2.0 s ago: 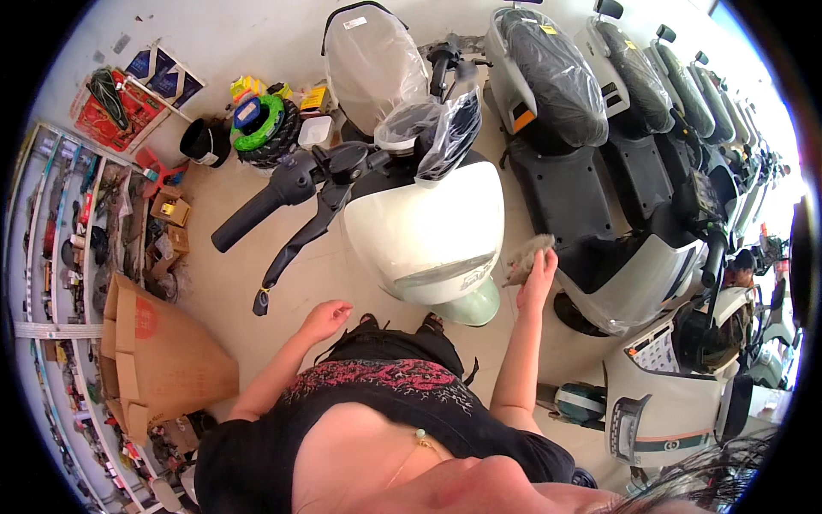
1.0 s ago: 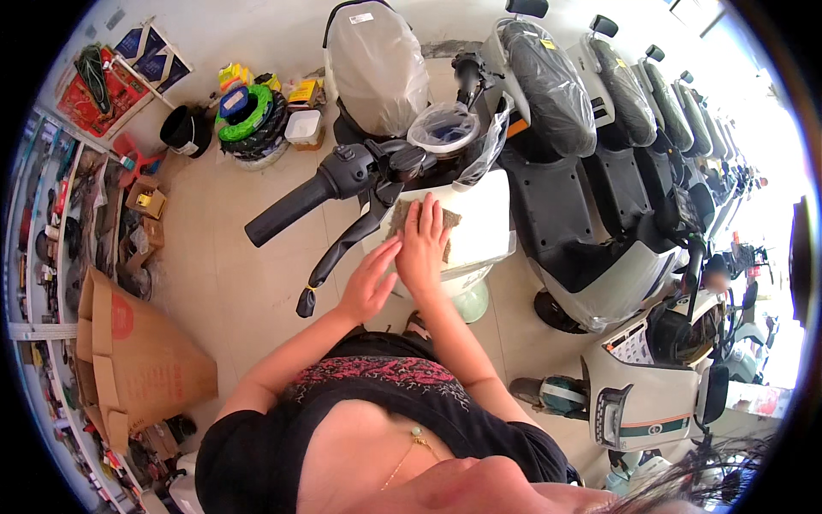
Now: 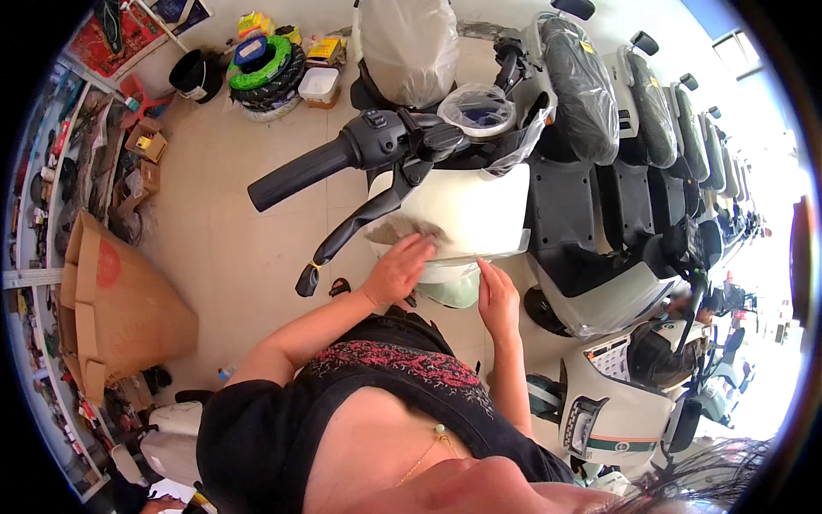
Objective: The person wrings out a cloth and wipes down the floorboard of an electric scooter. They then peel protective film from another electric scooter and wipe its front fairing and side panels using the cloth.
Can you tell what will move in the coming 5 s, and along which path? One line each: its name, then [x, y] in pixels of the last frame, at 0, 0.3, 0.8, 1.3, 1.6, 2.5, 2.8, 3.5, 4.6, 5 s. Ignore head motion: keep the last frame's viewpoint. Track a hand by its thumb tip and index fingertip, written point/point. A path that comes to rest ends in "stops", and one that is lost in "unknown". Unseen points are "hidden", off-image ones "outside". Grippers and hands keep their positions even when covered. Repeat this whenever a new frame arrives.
gray-brown cleaning cloth: [403, 233] [383, 189] [426, 234] [390, 214] [387, 221] [409, 283] [395, 259] [406, 266] [398, 223] [434, 206]
left hand: [421, 261]/[426, 235] [400, 198]/[397, 173] [440, 260]/[431, 229] [410, 217]/[392, 204] [403, 226]/[387, 215] [386, 269]/[388, 259] [390, 255]/[389, 245] [405, 259]/[417, 256] [392, 211]/[382, 200] [466, 228]/[470, 201]
right hand: [486, 277]/[483, 262] [482, 280]/[478, 265] [495, 269]/[489, 255] [484, 245]/[474, 234] [473, 247]/[462, 236] [409, 272]/[411, 255] [401, 280]/[396, 257] [419, 311]/[414, 298] [470, 353]/[470, 338] [499, 339]/[498, 326]

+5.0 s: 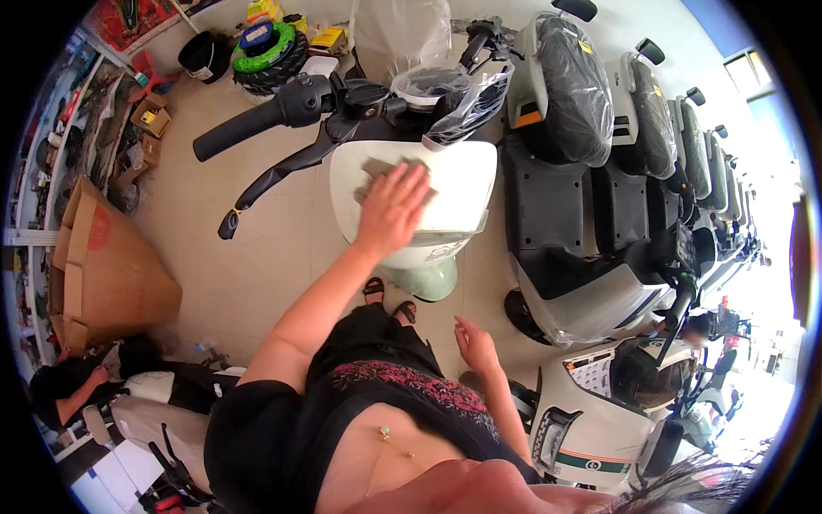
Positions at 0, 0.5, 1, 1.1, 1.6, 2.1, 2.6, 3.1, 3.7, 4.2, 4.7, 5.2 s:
gray-brown cleaning cloth: [389, 180] [438, 252] [396, 209] [416, 198] [455, 206] [492, 188] [477, 147] [398, 204] [487, 216] [474, 168] [426, 243] [425, 241]
left hand: [421, 205]/[427, 177] [419, 236]/[445, 226] [360, 257]/[358, 234] [366, 271]/[362, 248] [340, 274]/[339, 260] [354, 261]/[346, 249] [334, 240]/[324, 222] [319, 222]/[342, 208] [278, 177]/[288, 146] [386, 251]/[406, 238] [401, 241]/[419, 236] [407, 243]/[426, 247]
right hand: [458, 331]/[459, 317] [425, 285]/[439, 248] [397, 239]/[390, 210] [423, 221]/[419, 191] [445, 224]/[450, 196] [504, 190]/[490, 178] [478, 161]/[474, 151] [385, 217]/[389, 202] [500, 207]/[489, 196] [473, 175]/[477, 162] [423, 249]/[431, 237] [430, 244]/[443, 239]

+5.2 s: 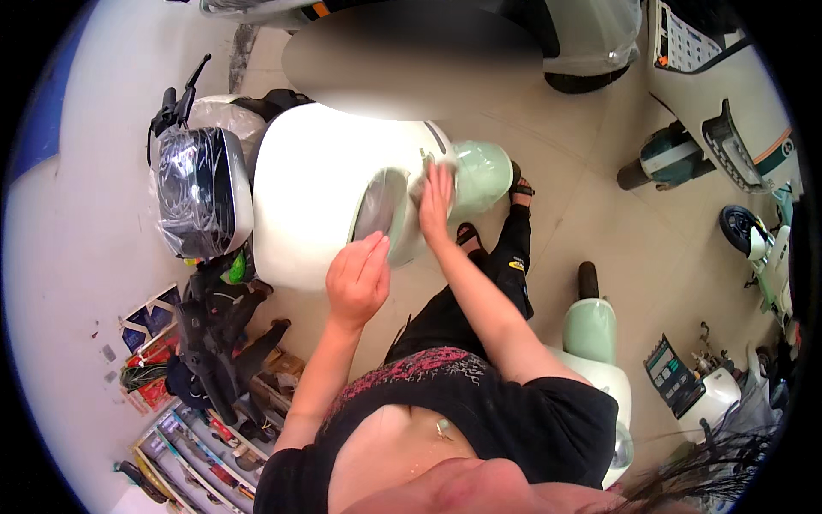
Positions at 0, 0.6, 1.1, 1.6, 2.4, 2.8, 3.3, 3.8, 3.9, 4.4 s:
gray-brown cleaning cloth: [426, 182] [431, 191] [419, 227] [374, 260] [441, 160] [442, 225] [386, 124] [437, 164] [405, 132] [393, 129]
left hand: [377, 254]/[385, 238] [380, 247]/[389, 234] [388, 329]/[394, 321] [352, 363]/[354, 358] [382, 344]/[386, 338] [431, 325]/[433, 320] [428, 303]/[431, 298] [422, 296]/[425, 292] [424, 295]/[426, 290] [443, 303]/[445, 299]
right hand: [431, 179]/[434, 160] [430, 195]/[443, 177] [430, 212]/[440, 216] [378, 251]/[398, 235] [439, 168]/[441, 150] [454, 205]/[443, 205] [389, 128]/[382, 114] [430, 175]/[423, 152] [405, 158]/[388, 138] [393, 166]/[374, 150]

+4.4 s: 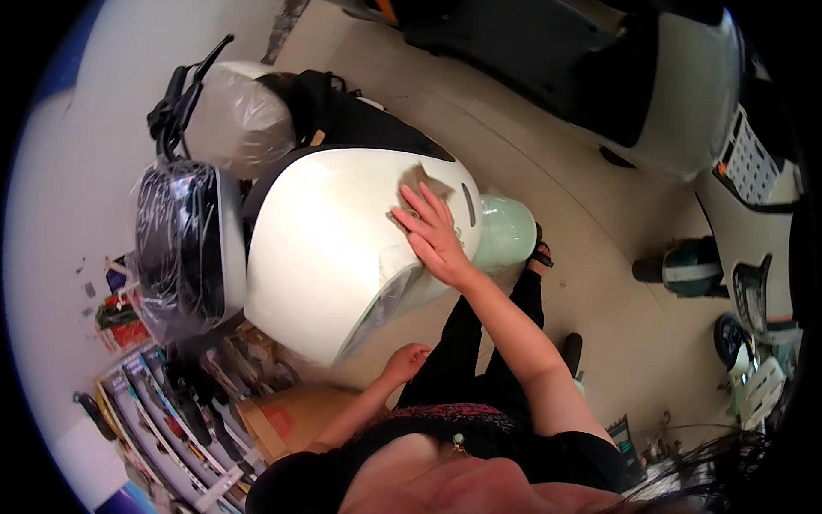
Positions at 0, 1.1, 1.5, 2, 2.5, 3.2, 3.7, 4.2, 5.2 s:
gray-brown cleaning cloth: [421, 193] [486, 233] [496, 229] [540, 249] [505, 266] [482, 210] [514, 240] [495, 199] [449, 208]
left hand: [424, 355]/[428, 351] [426, 359]/[428, 356] [426, 353]/[429, 352] [436, 355]/[440, 353] [430, 350]/[434, 349] [444, 350]/[448, 350] [464, 348]/[470, 347] [467, 351]/[472, 350] [478, 341]/[484, 340]
right hand: [410, 236]/[394, 212] [490, 221]/[487, 217] [476, 245]/[480, 223] [548, 241]/[542, 239] [519, 257]/[526, 256] [485, 198]/[483, 200] [513, 234]/[516, 222] [511, 181]/[494, 174] [436, 235]/[433, 193]

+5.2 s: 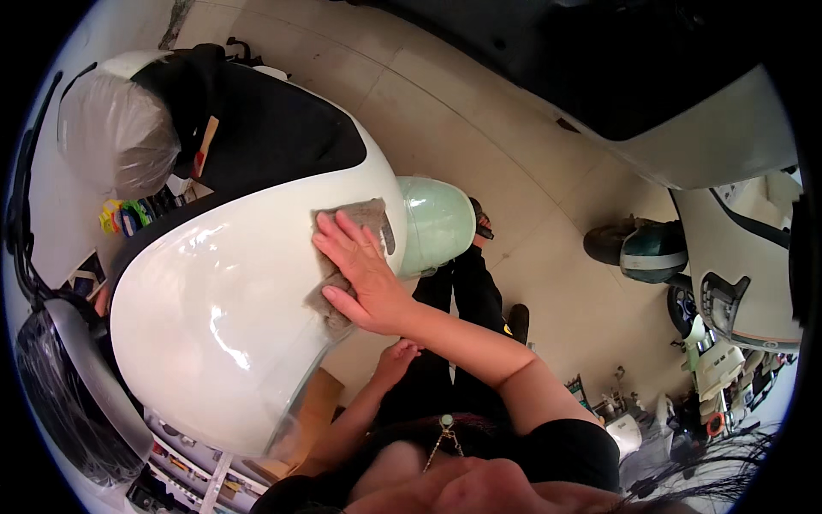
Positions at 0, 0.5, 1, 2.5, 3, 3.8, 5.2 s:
gray-brown cleaning cloth: [349, 247] [404, 192] [384, 183] [348, 172] [349, 147] [214, 218] [296, 440]
left hand: [414, 349]/[421, 345] [430, 338]/[435, 333] [461, 337]/[468, 334] [466, 318]/[475, 316] [466, 327]/[474, 323] [450, 335]/[453, 327] [341, 489]/[304, 458]
right hand: [336, 286]/[325, 229] [390, 159]/[377, 155] [376, 158]/[378, 155] [347, 171]/[331, 162] [341, 141]/[337, 149] [178, 201]/[182, 207] [273, 408]/[229, 366]

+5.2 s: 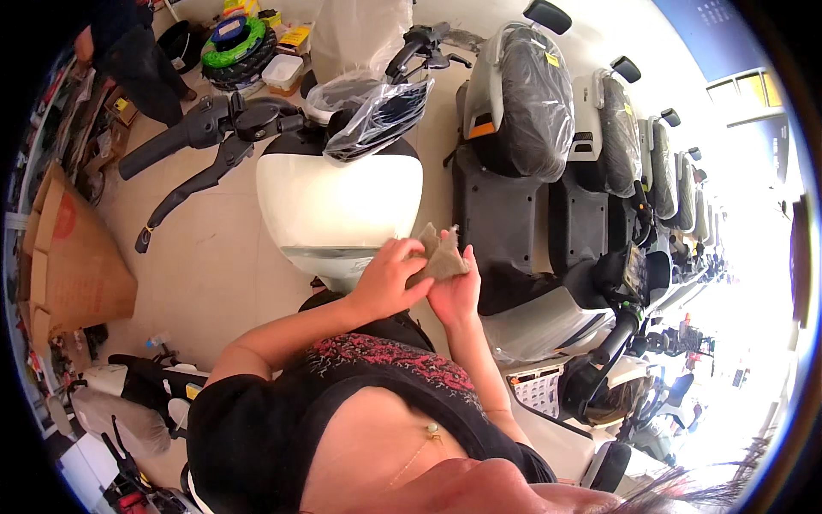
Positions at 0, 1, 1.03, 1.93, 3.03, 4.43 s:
gray-brown cleaning cloth: [437, 256] [335, 190] [348, 188] [400, 155] [275, 169] [270, 205]
left hand: [430, 279]/[426, 262] [354, 229]/[354, 187] [363, 225]/[366, 185] [403, 196]/[415, 171] [286, 187]/[268, 163] [262, 196]/[265, 197]
right hand: [471, 246]/[442, 228] [454, 273]/[449, 258] [455, 275]/[449, 260] [455, 289]/[445, 280] [443, 288]/[433, 281] [431, 291]/[423, 286]

